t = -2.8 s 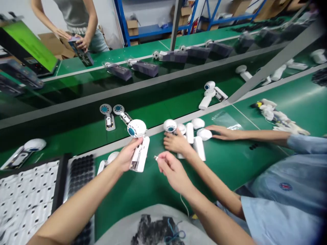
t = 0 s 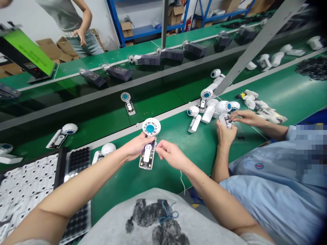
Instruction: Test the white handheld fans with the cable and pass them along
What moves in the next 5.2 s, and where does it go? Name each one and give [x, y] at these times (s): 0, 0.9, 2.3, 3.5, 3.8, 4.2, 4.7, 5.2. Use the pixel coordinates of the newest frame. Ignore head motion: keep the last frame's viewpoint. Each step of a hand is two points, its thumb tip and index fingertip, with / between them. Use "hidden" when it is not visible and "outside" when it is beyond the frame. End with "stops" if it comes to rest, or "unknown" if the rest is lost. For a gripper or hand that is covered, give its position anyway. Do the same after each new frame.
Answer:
white charging cable: [156, 149] [170, 130] [150, 155] [169, 148] [174, 135] [172, 131] [151, 139] [152, 155]
white handheld fan: [149, 144] [198, 120] stops
white handheld fan: [128, 103] [136, 100] [139, 150] [156, 129] [185, 121] stops
white handheld fan: [62, 135] [62, 135] [62, 135] [62, 135] [62, 135] [110, 119] [135, 134] [144, 150]
left hand: [159, 138]/[157, 135] [144, 100]/[134, 98] [149, 144]/[147, 145] [159, 125]/[158, 125] [175, 118]/[170, 117] [118, 118]/[107, 113] [136, 120]/[141, 129] [155, 140]/[153, 139]
right hand: [155, 149]/[157, 153] [169, 128]/[170, 132] [151, 156]/[152, 159] [171, 147]/[169, 150] [174, 134]/[173, 137] [172, 130]/[171, 132] [152, 139]/[153, 144] [152, 155]/[155, 160]

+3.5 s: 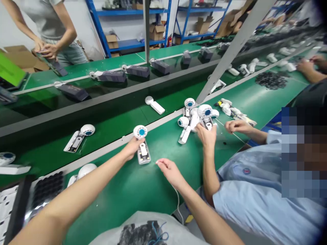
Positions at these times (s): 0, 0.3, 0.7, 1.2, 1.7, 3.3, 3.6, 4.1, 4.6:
white charging cable: [157, 163] [162, 147] [159, 143] [136, 158] [137, 177] [145, 152] [132, 161] [131, 179] [132, 183]
white handheld fan: [142, 144] [172, 132] [172, 132] [172, 132] [172, 132] [172, 132] hidden hidden hidden
white handheld fan: [79, 138] [79, 138] [90, 131] [113, 151] [125, 175] [161, 136] stops
white handheld fan: [11, 165] [11, 165] [11, 165] [11, 165] [11, 165] hidden [95, 145] [114, 176] [119, 183]
left hand: [146, 139]/[144, 139] [161, 129]/[157, 128] [101, 132]/[88, 128] [119, 136]/[125, 145] [139, 160]/[138, 158] unknown
right hand: [158, 162]/[157, 165] [161, 147]/[160, 149] [159, 142]/[159, 144] [137, 157]/[138, 162] [137, 177]/[141, 182] [153, 147]/[156, 151] [132, 162]/[134, 165] [131, 179]/[135, 184] [132, 183]/[136, 188]

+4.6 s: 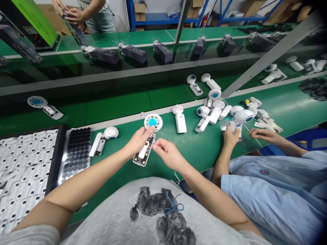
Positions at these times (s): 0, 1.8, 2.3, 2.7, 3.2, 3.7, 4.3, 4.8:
white charging cable: [153, 146] [158, 131] [158, 136] [155, 144] [156, 150] [155, 149] [161, 142] [153, 138]
white handheld fan: [147, 140] [168, 120] stops
white handheld fan: [45, 107] [84, 92] [142, 120] [146, 136] [149, 145] [147, 144] [139, 124] [158, 118]
left hand: [155, 127]/[156, 132] [89, 95]/[93, 95] [147, 118]/[151, 120] [156, 130]/[154, 134] [154, 140]/[157, 134] [152, 138]/[155, 134] [144, 119]/[141, 123] [164, 119]/[158, 117]
right hand: [154, 146]/[156, 151] [158, 129]/[159, 136] [161, 136]/[160, 140] [156, 144]/[157, 148] [156, 150]/[157, 154] [154, 149]/[155, 152] [162, 141]/[161, 144] [153, 140]/[152, 133]

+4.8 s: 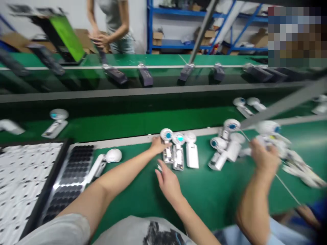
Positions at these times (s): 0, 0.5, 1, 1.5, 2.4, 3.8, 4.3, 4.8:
white charging cable: [159, 167] [163, 163] [148, 172] [148, 191] [134, 199] [164, 187] [158, 169] [149, 179]
white handheld fan: [56, 122] [65, 114] [97, 119] [104, 137] [123, 190] [129, 156] [196, 144] [196, 144]
white handheld fan: [103, 164] [103, 164] [103, 164] [103, 164] [103, 164] [103, 164] [103, 164] [110, 168]
left hand: [173, 146]/[167, 141] [80, 112]/[71, 110] [103, 115]/[101, 116] unknown
right hand: [160, 171]/[159, 161] [160, 164]/[161, 161] [142, 170]/[141, 171] [150, 193]/[150, 199] [138, 199]/[138, 207] [164, 185]/[165, 194] [162, 150]/[160, 152] [151, 171]/[149, 176]

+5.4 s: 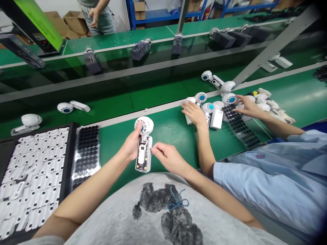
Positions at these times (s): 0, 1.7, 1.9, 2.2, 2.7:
white charging cable: [152, 150] [161, 132] [160, 131] [156, 128] [148, 141]
white handheld fan: [144, 144] [164, 122] stops
white handheld fan: [73, 107] hidden hidden [136, 110] [139, 135]
right hand: [153, 149]/[155, 156] [161, 132]/[160, 136] [161, 131]/[159, 134] [158, 128]/[158, 134] [151, 141]/[151, 145]

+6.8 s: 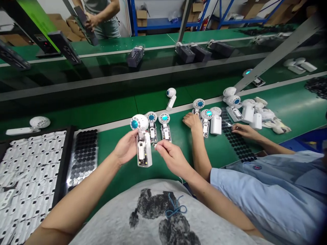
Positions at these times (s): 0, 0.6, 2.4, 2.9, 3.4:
white charging cable: [155, 146] [151, 150] [149, 141] [152, 138] [161, 155]
white handheld fan: [143, 140] [143, 143] [141, 124] stops
white handheld fan: [30, 126] [30, 126] [61, 115] [79, 101] [148, 133]
left hand: [141, 130]/[147, 131] [150, 136]/[151, 132] [85, 112]/[77, 109] [89, 107]/[78, 104] [156, 151]/[153, 142]
right hand: [158, 146]/[157, 152] [153, 150]/[155, 157] [149, 138]/[150, 146] [152, 135]/[152, 143] [154, 146]/[155, 134]

